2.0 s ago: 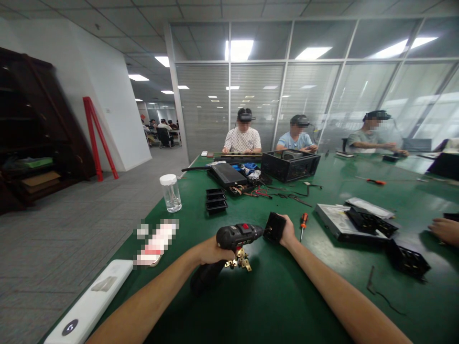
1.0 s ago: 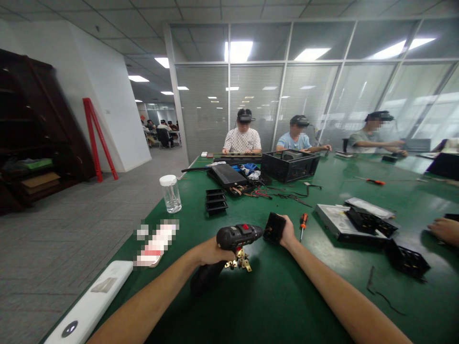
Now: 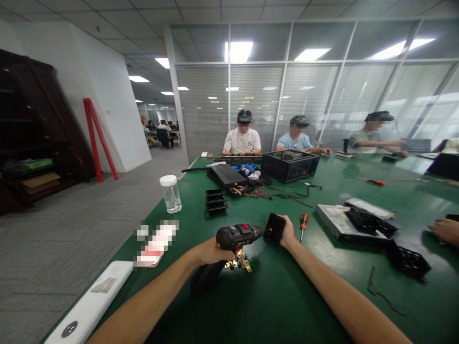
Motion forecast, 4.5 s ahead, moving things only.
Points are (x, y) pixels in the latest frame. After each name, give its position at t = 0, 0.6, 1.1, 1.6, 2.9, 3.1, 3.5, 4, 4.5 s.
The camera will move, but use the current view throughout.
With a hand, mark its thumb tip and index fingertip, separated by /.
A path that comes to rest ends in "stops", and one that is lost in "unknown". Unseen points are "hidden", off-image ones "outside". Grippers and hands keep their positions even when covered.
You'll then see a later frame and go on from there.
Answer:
left hand: (234, 261)/(239, 254) (236, 262)/(239, 255) (236, 262)/(239, 255) (235, 262)/(239, 255) (236, 263)/(239, 255) (237, 263)/(240, 257) (239, 261)/(245, 245) (236, 260)/(243, 244) (237, 261)/(242, 250)

